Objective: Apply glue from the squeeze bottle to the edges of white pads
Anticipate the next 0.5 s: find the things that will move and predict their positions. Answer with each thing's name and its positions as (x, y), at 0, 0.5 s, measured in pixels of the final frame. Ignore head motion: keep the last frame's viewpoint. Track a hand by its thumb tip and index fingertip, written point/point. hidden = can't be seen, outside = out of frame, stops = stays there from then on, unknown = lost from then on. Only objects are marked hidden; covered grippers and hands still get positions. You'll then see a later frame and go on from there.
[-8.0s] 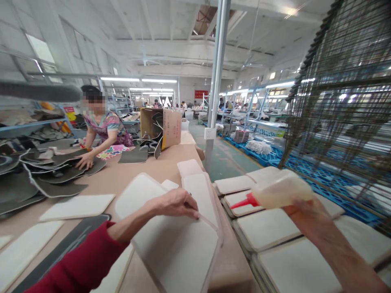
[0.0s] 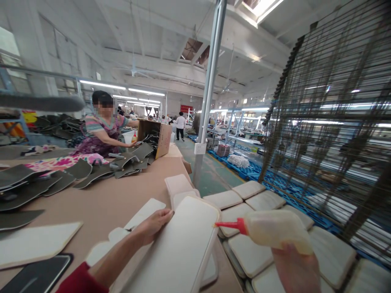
glue squeeze bottle with red nozzle: (273, 230) (261, 235)
right hand: (281, 236)/(285, 224) (271, 242)/(273, 231)

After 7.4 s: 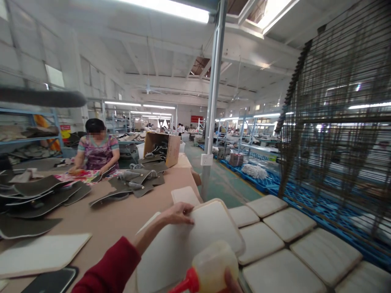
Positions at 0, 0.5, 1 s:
glue squeeze bottle with red nozzle: hidden (286, 251) (268, 237)
white rounded rectangular pad: (186, 244) (163, 258) (150, 275)
left hand: (198, 227)/(192, 220) (176, 230)/(185, 216) (163, 243)/(181, 233)

